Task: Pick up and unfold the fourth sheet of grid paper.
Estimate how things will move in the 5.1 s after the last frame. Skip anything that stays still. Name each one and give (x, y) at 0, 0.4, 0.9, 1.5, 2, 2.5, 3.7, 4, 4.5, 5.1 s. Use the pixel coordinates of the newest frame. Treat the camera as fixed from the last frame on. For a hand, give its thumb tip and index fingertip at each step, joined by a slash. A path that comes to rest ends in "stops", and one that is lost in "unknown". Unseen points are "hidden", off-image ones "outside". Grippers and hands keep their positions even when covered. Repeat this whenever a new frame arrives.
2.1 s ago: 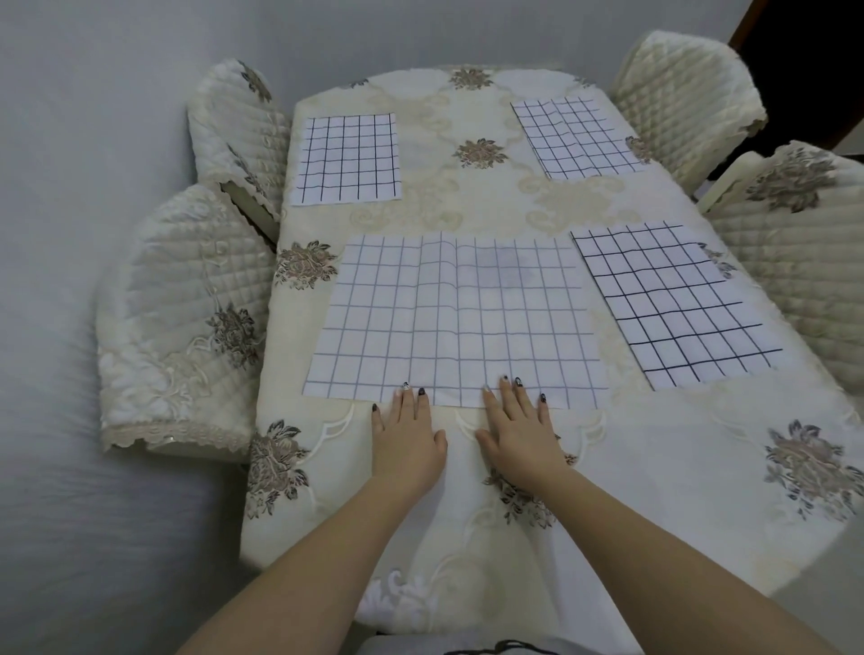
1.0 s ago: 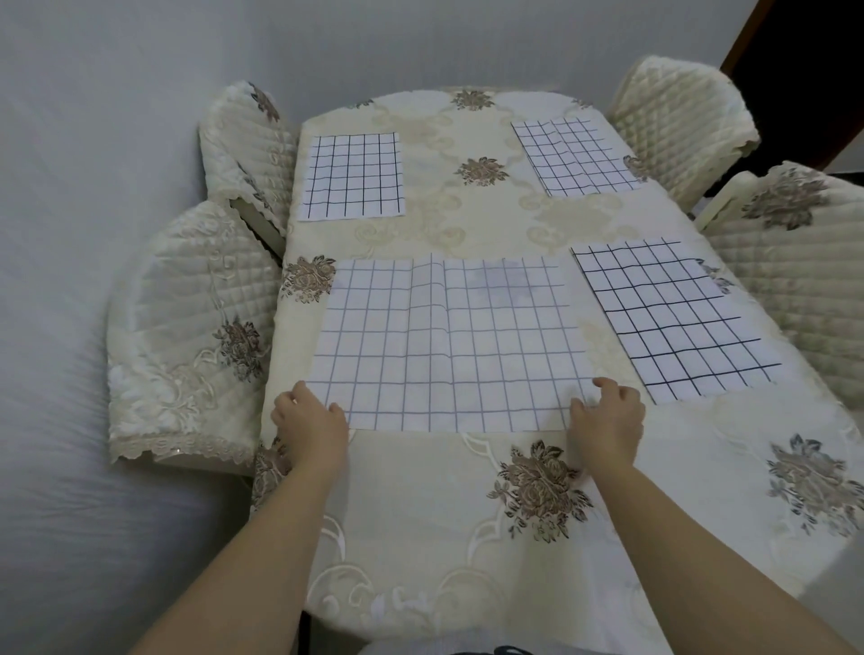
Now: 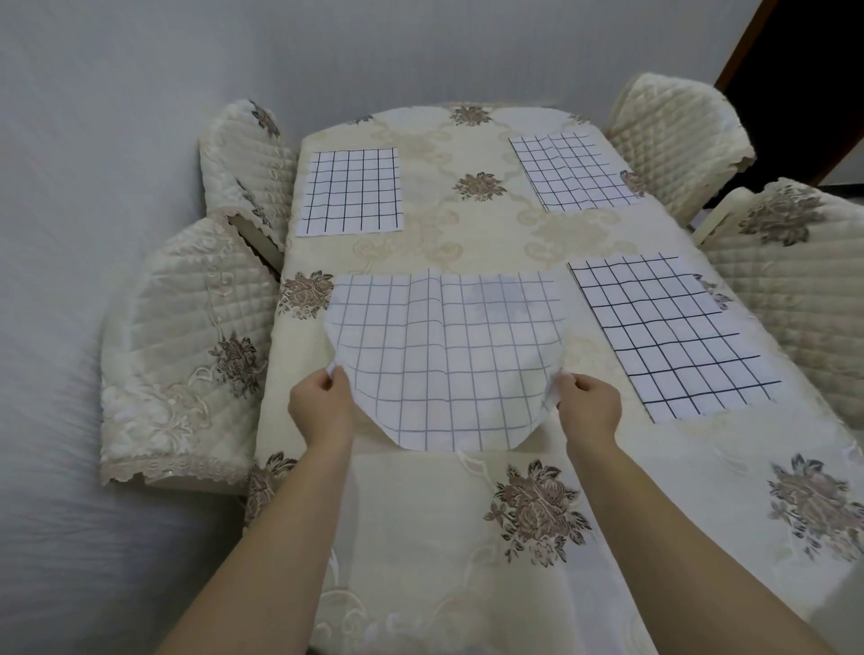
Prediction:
white grid-patterned sheet: (445, 359) (459, 351) (458, 336) (505, 359) (527, 374) (531, 376) (438, 370) (404, 337) (359, 256) (373, 257)
left hand: (338, 369)/(333, 397) (440, 345)/(439, 357) (508, 391)/(522, 362) (446, 428)/(429, 407) (468, 429)/(448, 422) (460, 436)/(459, 442) (405, 303)/(412, 304) (367, 289)/(365, 282) (280, 291)/(275, 296) (278, 262)/(284, 259)
right hand: (562, 379)/(574, 401) (502, 349)/(500, 388) (491, 357)/(489, 383) (560, 366)/(552, 385) (603, 419)/(600, 421) (606, 436)/(603, 438) (431, 316)/(414, 279) (402, 270)/(411, 270) (419, 205)/(418, 203) (436, 181)/(430, 177)

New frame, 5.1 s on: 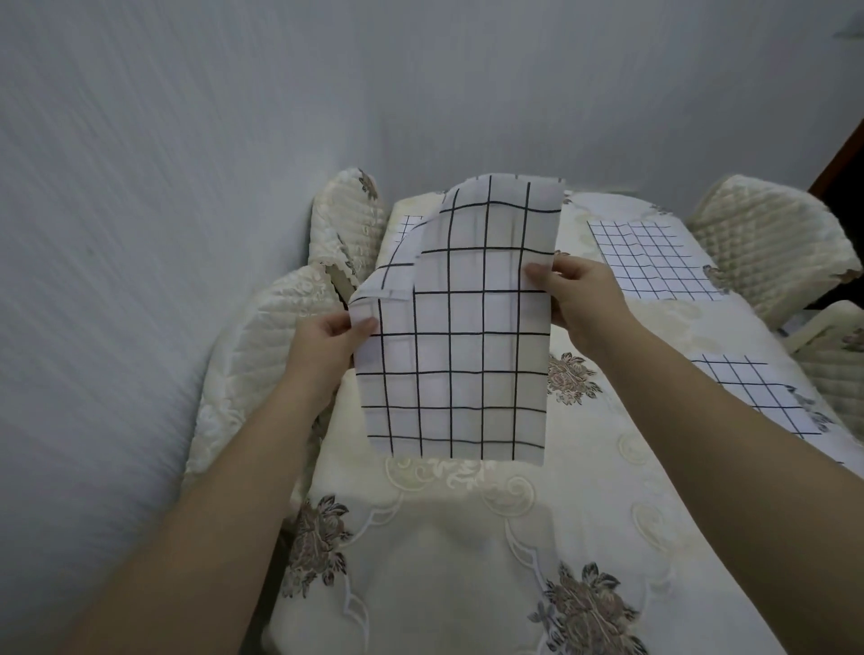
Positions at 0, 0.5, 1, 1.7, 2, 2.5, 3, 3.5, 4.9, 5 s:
white grid-patterned sheet: (459, 328) (432, 375) (418, 405) (416, 410) (415, 407) (415, 399) stops
left hand: (373, 320)/(378, 318) (371, 347)/(375, 353) (374, 371)/(361, 392) (355, 373)/(351, 369) (369, 397)/(363, 378) (406, 456)/(377, 411) (401, 453)/(378, 408) (400, 449)/(379, 405) (456, 438)/(465, 441) (468, 447)/(480, 451)
right hand: (528, 268)/(523, 263) (496, 319)/(491, 322) (470, 354)/(471, 368) (470, 351)/(477, 355) (461, 401)/(471, 379) (444, 451)/(465, 416) (440, 457)/(462, 414) (442, 452)/(463, 410) (585, 469)/(571, 467) (598, 476)/(583, 474)

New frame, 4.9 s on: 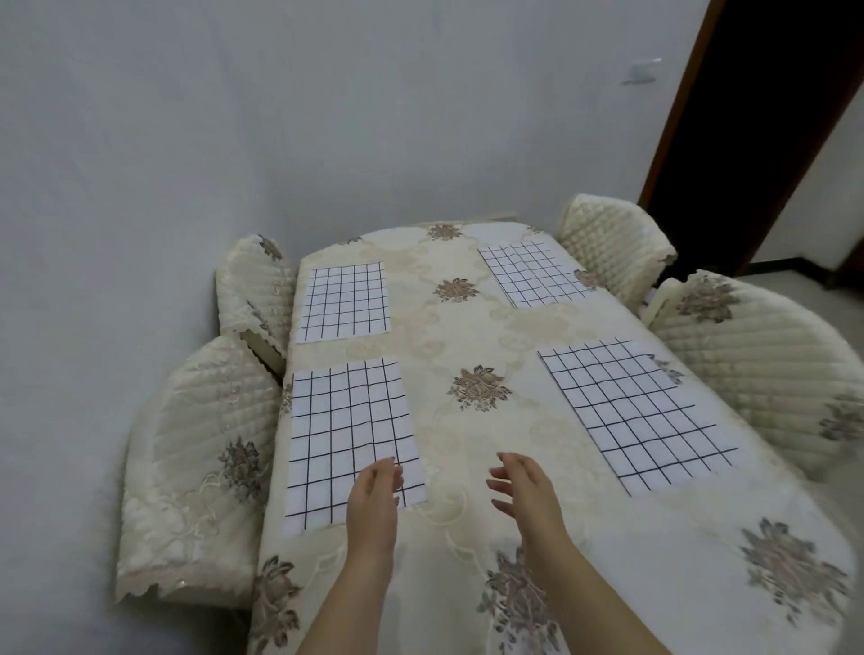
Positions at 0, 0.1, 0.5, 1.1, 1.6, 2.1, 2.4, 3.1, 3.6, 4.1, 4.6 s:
white grid-patterned sheet: (635, 409) (635, 409) (635, 409) (635, 409) (635, 409) (635, 409) (635, 409) (621, 403) (619, 393) (618, 385) (618, 386)
left hand: (392, 461)/(402, 461) (404, 466)/(416, 466) (480, 472)/(490, 472) (617, 458)/(624, 456) (656, 445)/(655, 444) (686, 415)/(689, 415) (694, 419)/(677, 414) (677, 452)/(633, 429) (674, 439)/(630, 417) (670, 429)/(628, 409) (670, 425)/(626, 407)
right hand: (505, 457)/(495, 459) (516, 460)/(505, 462) (576, 457)/(565, 460) (704, 447)/(691, 450) (755, 442)/(738, 445) (771, 401)/(755, 405) (752, 399)/(734, 395) (700, 447)/(686, 409) (695, 430)/(684, 394) (690, 421)/(680, 387) (691, 419)/(677, 387)

